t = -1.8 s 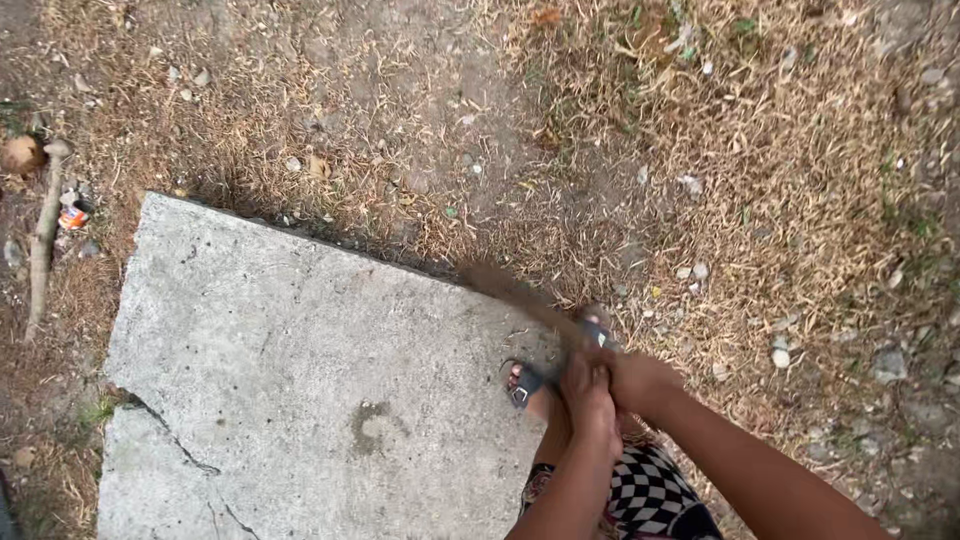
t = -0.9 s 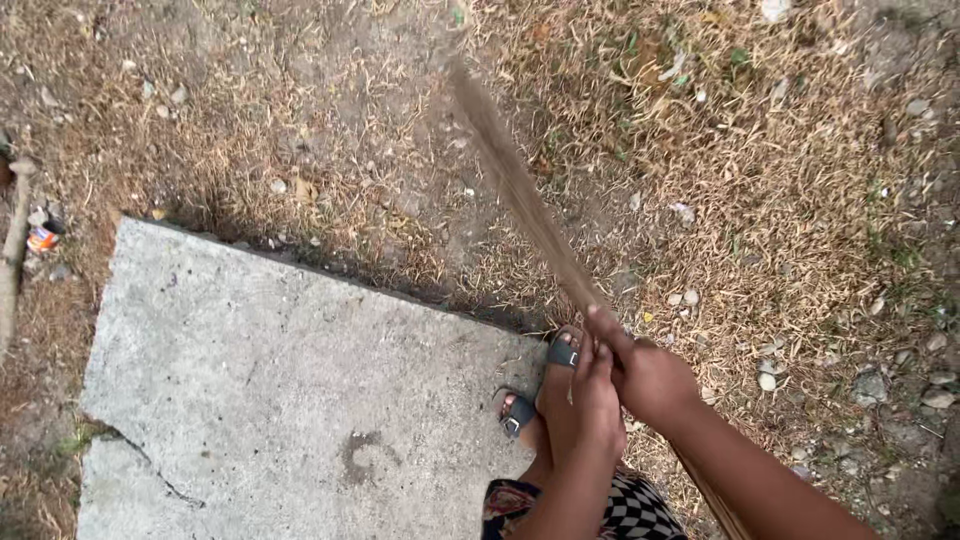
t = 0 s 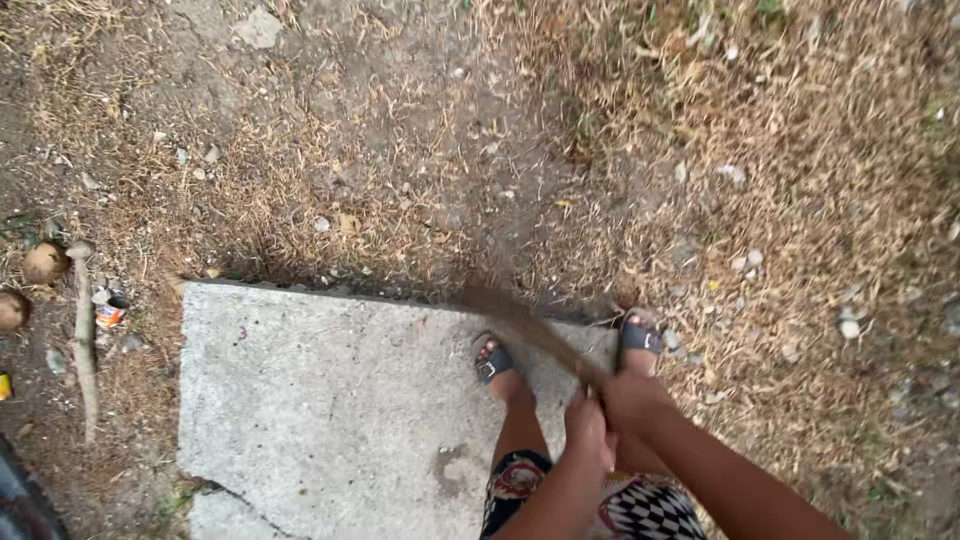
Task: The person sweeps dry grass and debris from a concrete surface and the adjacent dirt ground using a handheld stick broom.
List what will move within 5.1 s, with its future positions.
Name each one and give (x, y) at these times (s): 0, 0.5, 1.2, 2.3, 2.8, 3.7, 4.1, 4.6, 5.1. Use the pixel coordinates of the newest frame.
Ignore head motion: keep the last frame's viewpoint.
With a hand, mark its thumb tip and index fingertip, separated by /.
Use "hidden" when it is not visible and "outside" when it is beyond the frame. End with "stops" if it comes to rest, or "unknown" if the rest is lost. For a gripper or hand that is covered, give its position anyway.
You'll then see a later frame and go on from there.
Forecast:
brown stick broom: (567, 355) (533, 336) (507, 329) (489, 290) (455, 306) (455, 303) (411, 264) (402, 249) (379, 323)
left hand: (589, 383)/(588, 371) (572, 388)/(557, 371) (551, 380)/(523, 364) (517, 315)/(520, 305) (486, 339)/(495, 332) (480, 315)/(502, 316) (420, 299)/(427, 288) (431, 290)/(434, 276) (409, 340)/(424, 339)
right hand: (591, 396)/(580, 370) (578, 413)/(568, 373) (553, 403)/(539, 354) (519, 334)/(524, 330) (487, 339)/(486, 330) (495, 343)/(501, 341) (458, 336)/(467, 330) (433, 325)/(448, 320) (413, 375)/(421, 360)

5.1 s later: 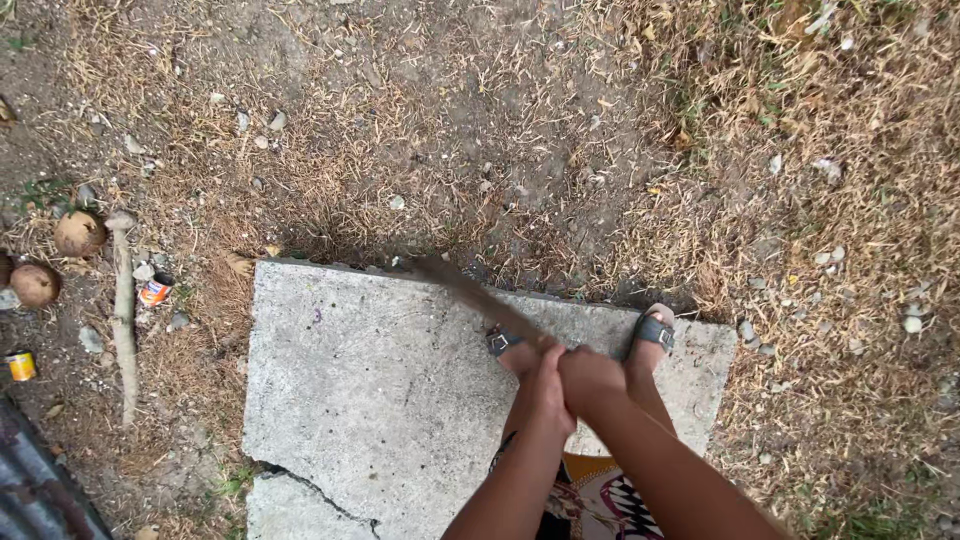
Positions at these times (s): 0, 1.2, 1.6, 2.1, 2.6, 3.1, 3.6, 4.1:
brown stick broom: (516, 324) (604, 237) (531, 282) (559, 298) (674, 246) (605, 328) (668, 319) (820, 267)
left hand: (557, 344)/(562, 339) (646, 305)/(605, 268) (575, 314)/(550, 303) (619, 343)/(581, 323) (715, 311)/(678, 277) (667, 380)/(629, 348) (754, 394)/(684, 361) (866, 337)/(796, 282)
right hand: (569, 383)/(569, 365) (622, 341)/(638, 318) (580, 354)/(584, 341) (621, 383)/(627, 354) (696, 342)/(706, 329) (654, 413)/(660, 403) (736, 425)/(738, 412) (821, 360)/(834, 344)

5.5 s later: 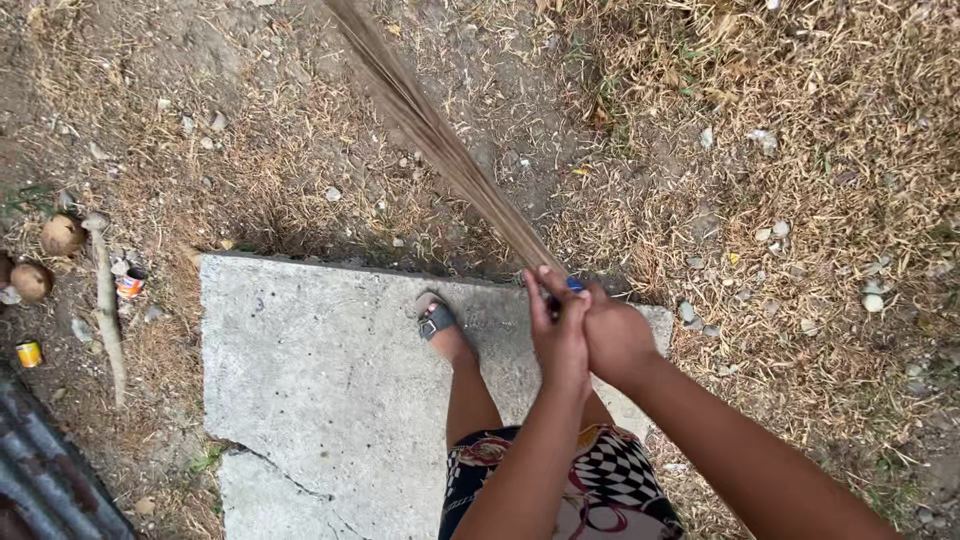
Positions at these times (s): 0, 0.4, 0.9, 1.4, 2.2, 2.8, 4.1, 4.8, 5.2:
brown stick broom: (528, 246) (634, 316) (686, 387) (836, 307) (678, 404) (677, 401) (651, 374) (653, 343) (665, 270)
left hand: (584, 295)/(527, 273) (699, 350)/(682, 337) (787, 444)/(711, 412) (910, 407)/(826, 329) (723, 521)/(668, 445) (717, 508)/(658, 424) (670, 442)/(667, 435) (674, 398)/(676, 386) (672, 332)/(672, 315)
right hand: (574, 332)/(576, 299) (694, 389)/(702, 382) (750, 493)/(754, 478) (831, 419)/(842, 358) (678, 532)/(694, 485) (664, 501)/(688, 471) (670, 474)/(684, 454) (684, 417)/(694, 406) (679, 342)/(690, 322)

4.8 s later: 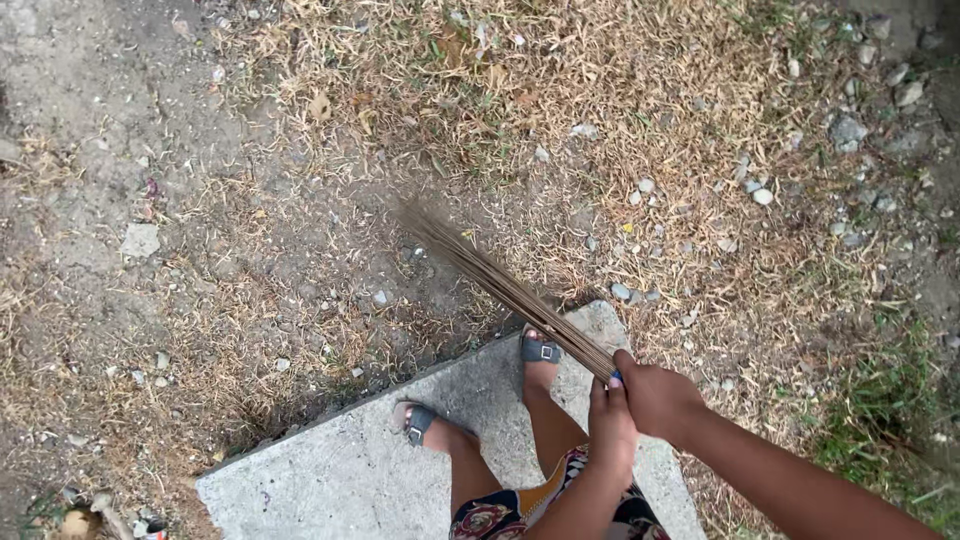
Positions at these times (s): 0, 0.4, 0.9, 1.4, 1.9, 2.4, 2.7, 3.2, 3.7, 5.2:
brown stick broom: (570, 339) (527, 278) (461, 248) (425, 280) (322, 400) (318, 287) (286, 382) (296, 286) (388, 273) (413, 371)
left hand: (612, 378)/(615, 365) (558, 325)/(562, 309) (475, 287)/(489, 273) (464, 313)/(486, 297) (357, 420)/(374, 391) (336, 328)/(355, 311) (321, 408)/(349, 382) (323, 335)/(354, 317) (413, 310)/(433, 296) (475, 404)/(488, 388)
right hand: (620, 390)/(627, 375) (564, 331)/(572, 309) (476, 284)/(479, 237) (458, 317)/(453, 281) (364, 423)/(358, 402) (330, 322)/(343, 277) (328, 409)/(326, 378) (308, 336)/(312, 291) (395, 318)/(401, 282) (452, 415)/(444, 384)

